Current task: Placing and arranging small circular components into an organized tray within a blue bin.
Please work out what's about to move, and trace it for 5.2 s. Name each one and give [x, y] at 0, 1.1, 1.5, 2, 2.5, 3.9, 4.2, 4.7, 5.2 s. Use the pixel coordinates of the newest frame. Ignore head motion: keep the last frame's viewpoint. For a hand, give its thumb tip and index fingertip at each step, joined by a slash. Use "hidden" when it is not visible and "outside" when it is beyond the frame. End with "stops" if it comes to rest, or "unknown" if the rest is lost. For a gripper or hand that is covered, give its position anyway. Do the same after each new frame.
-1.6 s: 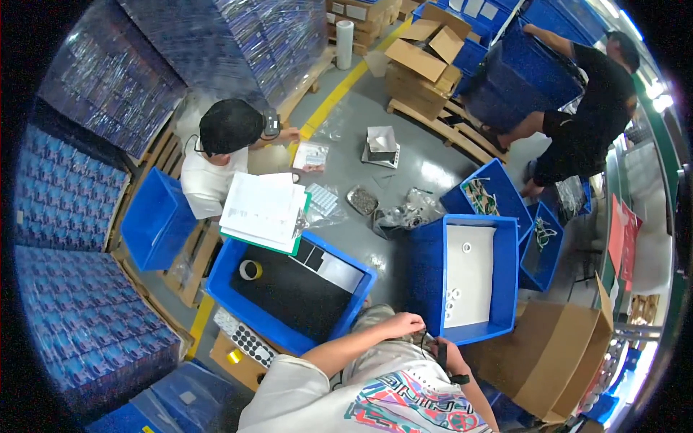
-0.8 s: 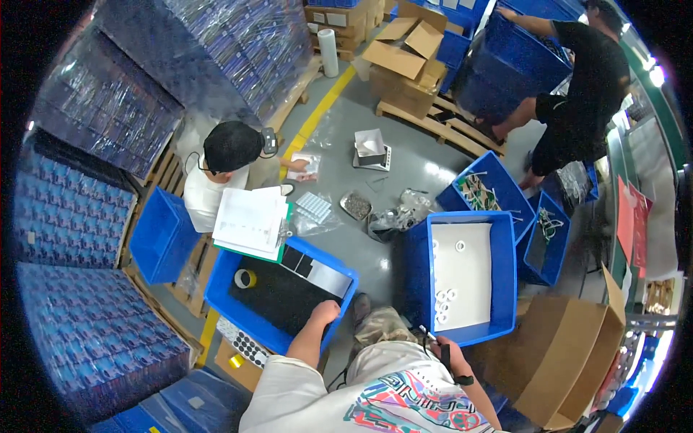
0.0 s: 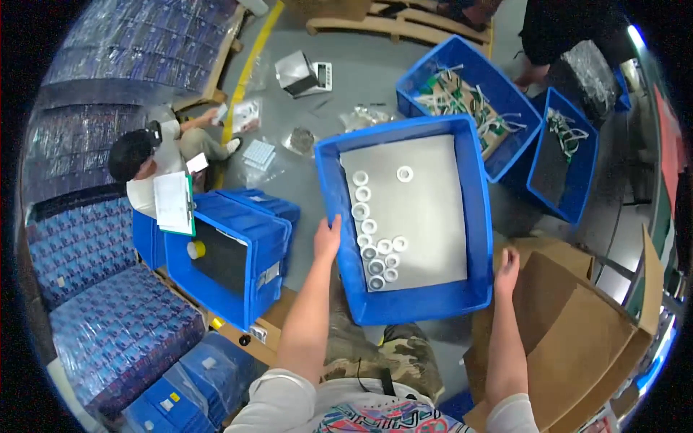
blue plastic bin: [406, 220] [404, 210] [405, 208] [408, 211] [418, 212] [432, 218] [434, 216] [440, 217] [443, 221]
bunch of white rings: [390, 252] [390, 252] [390, 252] [390, 252] [390, 252] [397, 215] [407, 221] [386, 270] [381, 284]
left hand: [336, 216]/[324, 217] [332, 220]/[321, 223] [337, 223]/[320, 214] [390, 258]/[406, 249] [371, 197]/[372, 179] [395, 223]/[402, 209] [406, 235]/[414, 226] [389, 281]/[397, 267] [382, 293]/[393, 275]
right hand: [504, 253]/[507, 250] [481, 230]/[492, 233] [482, 227]/[494, 231] [482, 228]/[493, 232] [482, 227]/[493, 230] stops

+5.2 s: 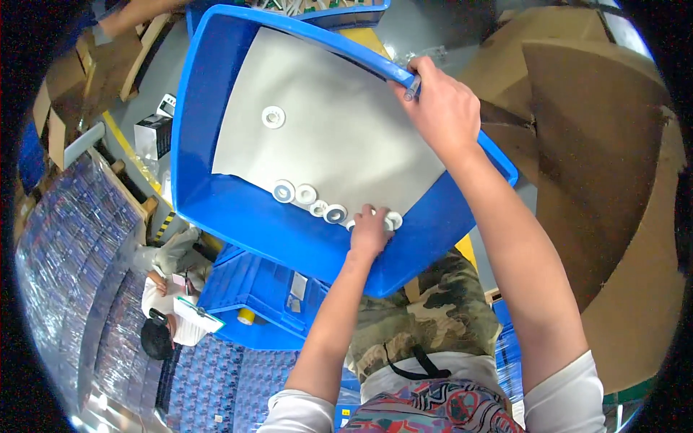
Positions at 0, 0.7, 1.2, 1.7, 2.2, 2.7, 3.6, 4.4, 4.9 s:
blue plastic bin: [330, 146] [327, 145] [329, 146] [329, 146] [329, 145] [321, 143] [323, 129] [336, 113] [336, 113]
bunch of white rings: [383, 221] [393, 216] [367, 200] [397, 227] [394, 191] [389, 160] [369, 169] hidden hidden
thin metal tool: [413, 89] [427, 86] [430, 82] [426, 82] [425, 86] hidden hidden hidden hidden
left hand: [389, 233]/[383, 205] [394, 227]/[389, 211] [374, 213]/[362, 195] [393, 240]/[386, 220] [403, 203]/[388, 177] [397, 183]/[399, 155] [372, 165]/[363, 156] [349, 198]/[354, 196] [373, 201]/[383, 188]
right hand: [401, 85]/[419, 73] [403, 84]/[421, 70] [403, 81]/[424, 68] [400, 82]/[421, 68] [399, 83]/[421, 69] [405, 93]/[417, 77] [399, 98]/[411, 82] [371, 220]/[368, 200] [389, 241]/[389, 225]

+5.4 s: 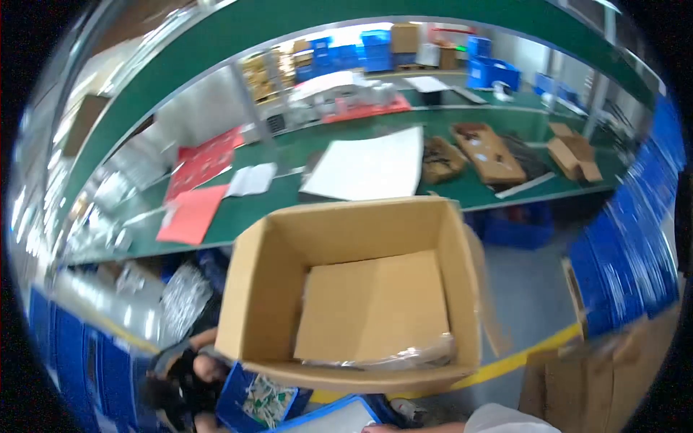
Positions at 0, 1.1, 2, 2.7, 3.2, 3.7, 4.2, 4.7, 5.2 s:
bunch of white rings: hidden outside outside outside [391, 432] [374, 419] [376, 398] [384, 417] [384, 413]
thin metal tool: hidden hidden outside [365, 432] [364, 413] [370, 413] [375, 413] [380, 413] [374, 406]
left hand: outside/[360, 432] outside outside outside outside [385, 417]/[371, 421] [386, 411]/[376, 417] stops
right hand: outside outside outside outside [371, 416]/[362, 412] [386, 398]/[380, 398] [385, 388]/[377, 389] [386, 415]/[384, 412] [377, 408]/[380, 403]

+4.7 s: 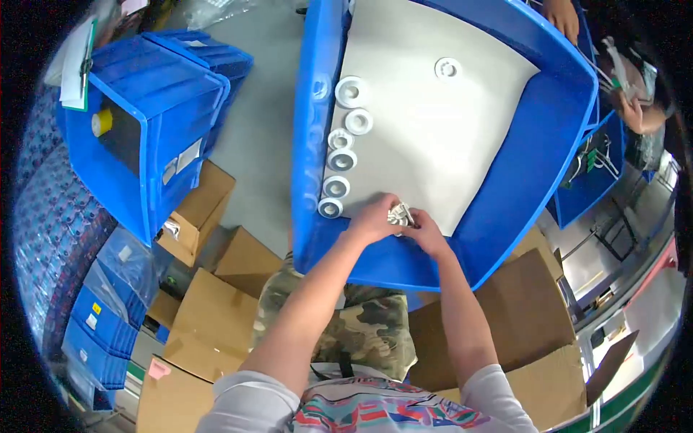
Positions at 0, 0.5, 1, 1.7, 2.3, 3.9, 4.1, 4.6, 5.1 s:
bunch of white rings: [398, 215] [406, 221] [400, 229] [382, 238] [344, 332] [444, 391] [450, 390] [448, 385] [455, 378]
white plastic ring: [447, 69] [447, 69] [440, 70] [452, 210] [345, 353] [442, 375] stops
thin metal tool: [408, 214] [422, 212] [447, 62] [397, 234] [359, 332] [438, 371] [438, 375] hidden hidden
left hand: [402, 230]/[397, 202] [399, 226]/[399, 205] [398, 226]/[398, 216] [378, 240]/[389, 215] [345, 296]/[353, 285] [446, 382]/[447, 377] [453, 380]/[457, 374] [459, 373]/[460, 365] [469, 365]/[468, 358]
right hand: [402, 227]/[404, 214] [419, 221]/[418, 220] [448, 74]/[459, 64] [440, 202]/[444, 196] [343, 338]/[350, 323] [439, 370]/[439, 368] [437, 376]/[440, 373] [444, 373]/[443, 371] [444, 373]/[443, 371]

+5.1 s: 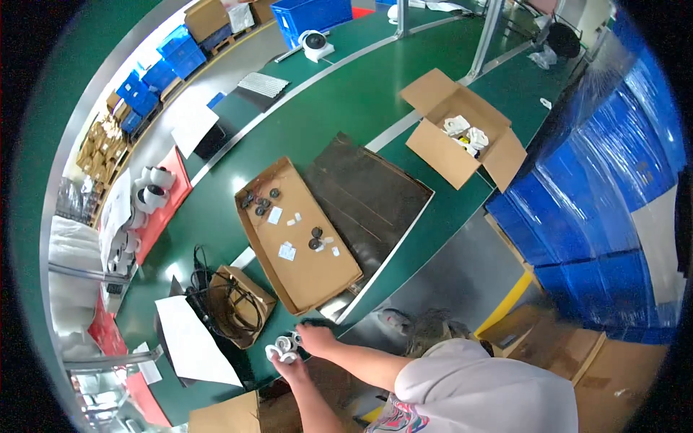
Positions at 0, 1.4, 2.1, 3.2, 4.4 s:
bunch of white rings: [283, 350] [308, 273] stops
white plastic ring: [297, 338] [341, 271] hidden hidden hidden
left hand: [270, 352]/[274, 345] [305, 303]/[290, 292] [422, 405]/[419, 402] outside outside
right hand: [301, 340]/[302, 331] [377, 252]/[374, 231] [393, 340]/[387, 339] outside outside

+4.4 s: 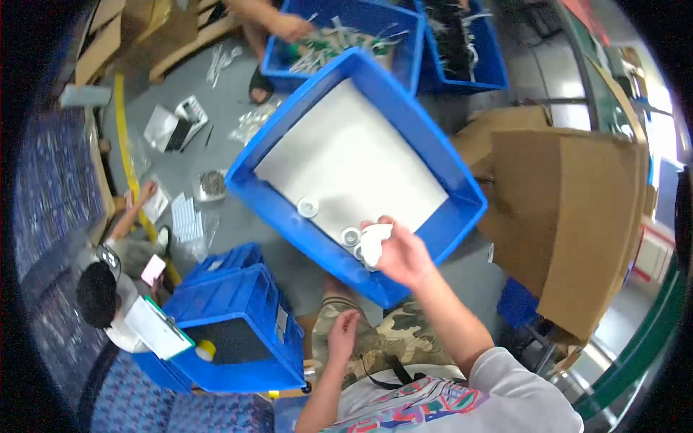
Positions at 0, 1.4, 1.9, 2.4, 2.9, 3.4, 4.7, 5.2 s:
white liner sheet: [352, 168] [352, 168] [352, 168] [352, 168] [352, 168] [352, 168] [334, 150] [342, 182]
left hand: [355, 319]/[356, 313] [434, 288]/[436, 284] [364, 265]/[355, 248] [293, 190]/[286, 174] [288, 166]/[278, 145] [303, 203]/[295, 193] [335, 227]/[327, 219] [357, 225]/[336, 213]
right hand: [399, 224]/[381, 222] [554, 287]/[553, 283] [476, 312]/[474, 311] [416, 242]/[414, 239] [393, 237]/[394, 239] [392, 244]/[397, 243] [380, 258]/[381, 233] [389, 255]/[380, 248]

